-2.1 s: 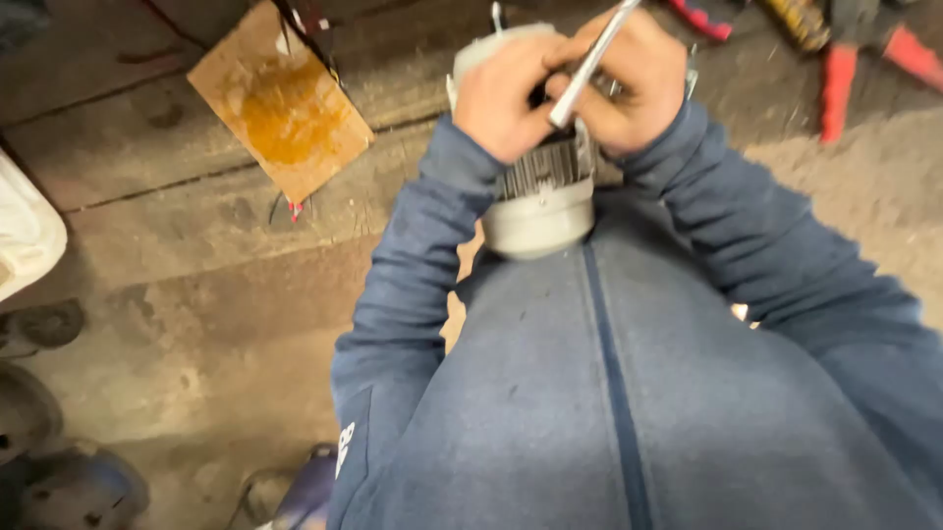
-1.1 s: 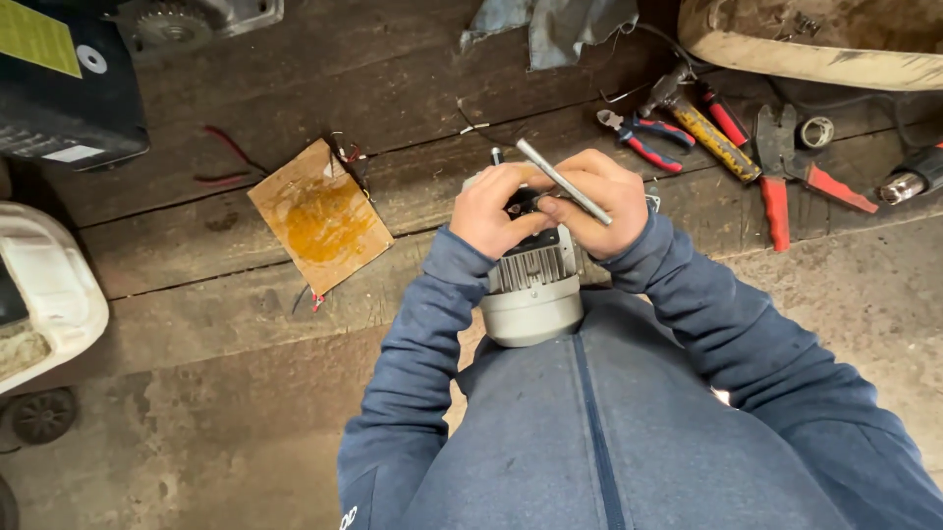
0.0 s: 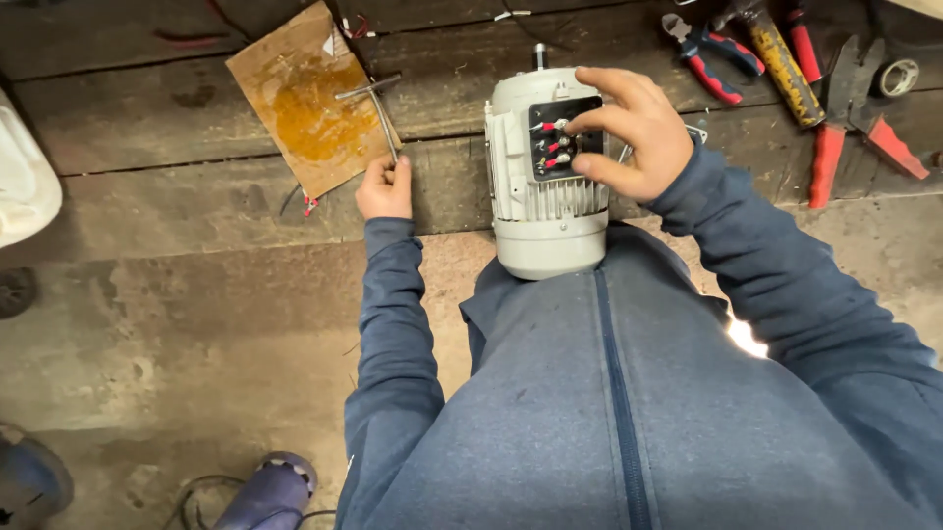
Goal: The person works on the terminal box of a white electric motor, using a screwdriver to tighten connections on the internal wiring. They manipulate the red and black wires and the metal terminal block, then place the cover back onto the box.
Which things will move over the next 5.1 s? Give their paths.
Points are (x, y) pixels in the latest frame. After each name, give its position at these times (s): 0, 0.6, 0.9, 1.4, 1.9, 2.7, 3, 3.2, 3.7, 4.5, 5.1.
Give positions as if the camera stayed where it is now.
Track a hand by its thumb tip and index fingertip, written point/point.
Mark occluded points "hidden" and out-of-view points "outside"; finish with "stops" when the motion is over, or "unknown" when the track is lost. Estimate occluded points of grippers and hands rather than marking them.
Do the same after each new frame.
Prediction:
left hand: (403, 159)/(397, 165) (416, 146)/(406, 133) (507, 130)/(498, 104) (551, 153)/(539, 110) (551, 150)/(542, 112) (550, 152)/(541, 113) (551, 152)/(542, 115) (551, 151)/(542, 114) (551, 152)/(542, 115) (552, 150)/(543, 114) (547, 159)/(540, 123)
right hand: (582, 159)/(578, 119) (600, 159)/(590, 110) (589, 162)/(584, 95) (584, 153)/(573, 97) (583, 141)/(571, 81) (577, 127)/(566, 88) (580, 122)/(589, 99) (588, 122)/(579, 106) (587, 129)/(573, 114) (591, 125)/(575, 116) (662, 173)/(663, 165)

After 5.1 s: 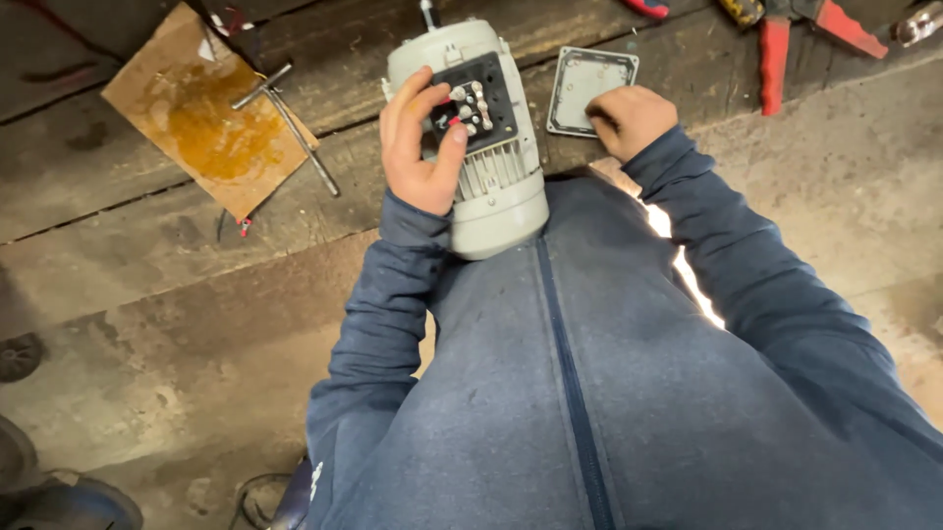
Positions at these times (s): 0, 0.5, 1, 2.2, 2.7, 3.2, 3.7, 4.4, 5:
right hand: (592, 116)/(591, 106) (505, 121)/(507, 96) (476, 157)/(476, 94) (503, 93)/(489, 45) unknown

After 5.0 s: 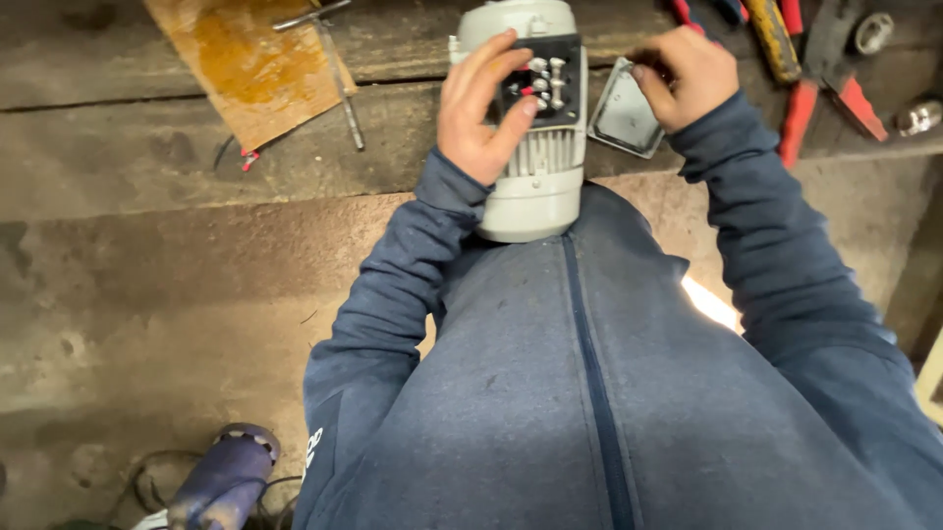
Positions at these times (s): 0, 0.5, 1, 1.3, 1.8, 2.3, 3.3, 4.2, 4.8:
left hand: (528, 104)/(521, 55) (527, 98)/(518, 51) (511, 92)/(514, 50) (513, 93)/(514, 52) (513, 93)/(511, 50) (515, 95)/(511, 50) (519, 98)/(516, 53) stops
right hand: (638, 73)/(640, 61) (616, 117)/(622, 91) (590, 78)/(612, 40) (564, 95)/(601, 3) (560, 102)/(600, 13) (549, 109)/(578, 24) (668, 78)/(670, 65) (558, 117)/(564, 47) (567, 108)/(563, 49)

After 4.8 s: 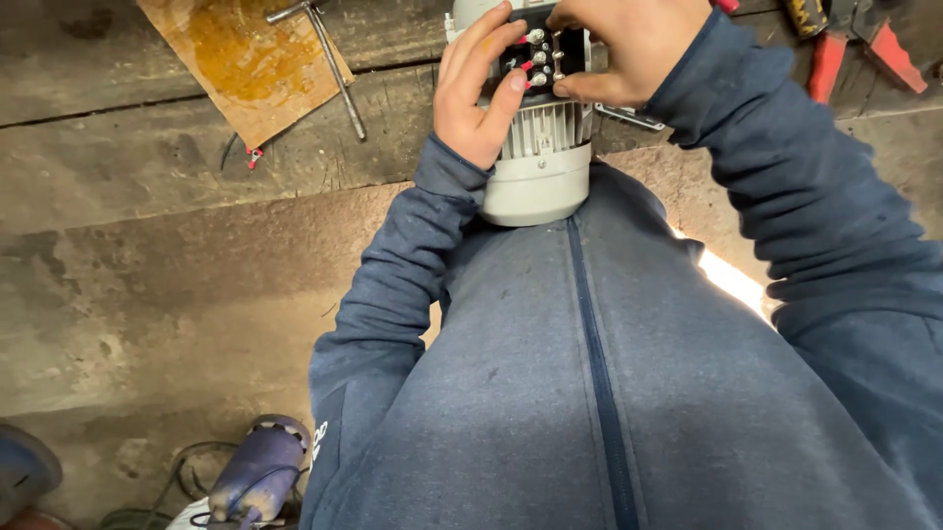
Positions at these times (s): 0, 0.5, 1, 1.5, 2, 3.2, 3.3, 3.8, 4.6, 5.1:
left hand: (519, 78)/(516, 28) (502, 155)/(477, 99) (512, 182)/(474, 146) (506, 168)/(478, 131) (476, 123)/(468, 111) (471, 126)/(458, 127) (472, 125)/(458, 128) (629, 136)/(623, 134) (548, 165)/(545, 147) (464, 143)/(451, 130)
right hand: (565, 85)/(564, 20) (563, 65)/(551, 46) (521, 52)/(522, 38) (504, 62)/(503, 42) (498, 68)/(483, 59) (485, 78)/(470, 65) (488, 78)/(468, 71) (485, 90)/(478, 78) (481, 99)/(471, 87) (477, 100)/(468, 91)

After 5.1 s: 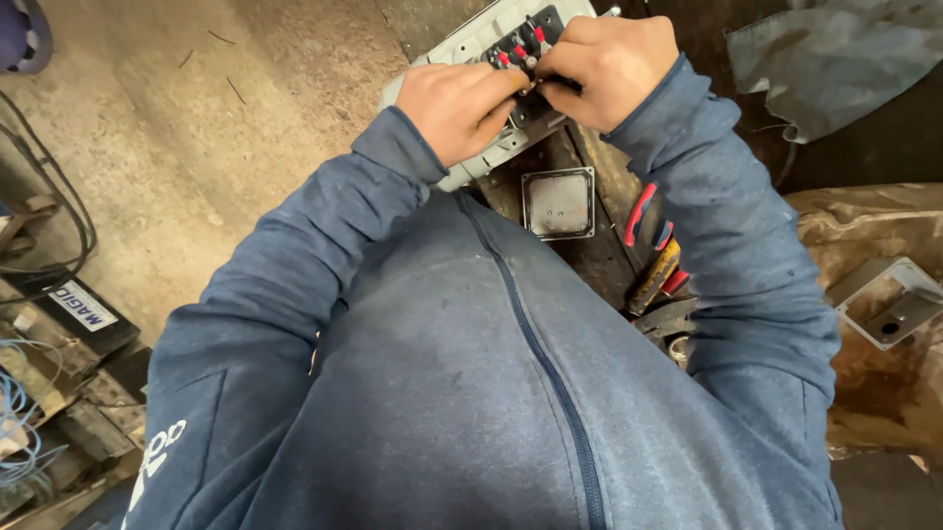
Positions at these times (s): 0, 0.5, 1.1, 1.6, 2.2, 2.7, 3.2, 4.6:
left hand: (510, 104)/(517, 84) (513, 101)/(508, 93) (513, 99)/(502, 96) (503, 99)/(505, 93) (501, 97)/(498, 89) (511, 99)/(495, 94) (526, 96)/(531, 73) (531, 86)/(534, 55)
right hand: (549, 86)/(553, 74) (549, 93)/(556, 74) (549, 90)/(550, 72) (557, 224)/(563, 207) (572, 91)/(568, 74) (565, 77)/(567, 67) (559, 74)/(563, 64) (573, 73)/(569, 53)

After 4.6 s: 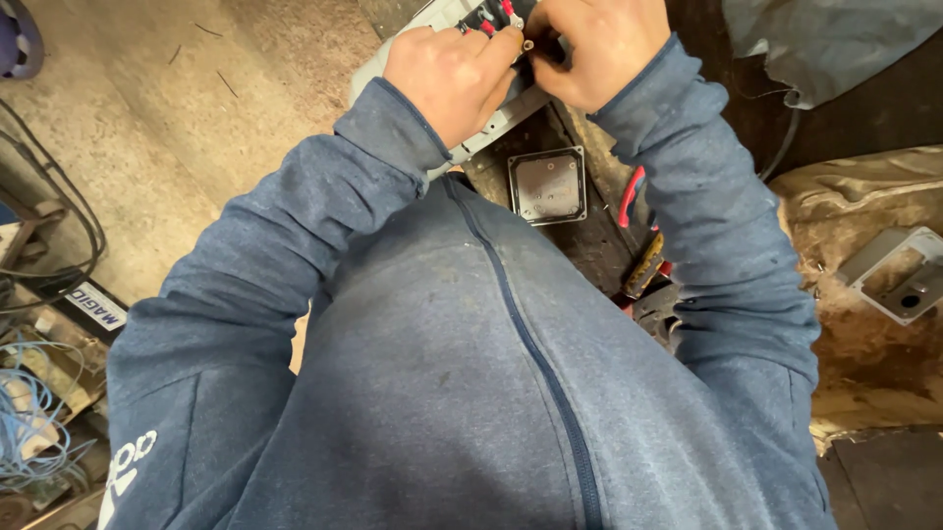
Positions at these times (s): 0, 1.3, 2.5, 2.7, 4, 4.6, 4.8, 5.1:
left hand: (510, 73)/(511, 40) (496, 77)/(514, 47) (485, 81)/(495, 52) (498, 72)/(500, 49) (491, 60)/(478, 62) (500, 92)/(500, 53) (504, 98)/(510, 56) (509, 103)/(509, 62)
right hand: (554, 57)/(549, 36) (538, 53)/(538, 34) (569, 141)/(575, 122) (545, 194)/(547, 179) (526, 182)/(528, 152) (491, 146)/(524, 63) (491, 143)/(533, 66) (494, 143)/(535, 69)

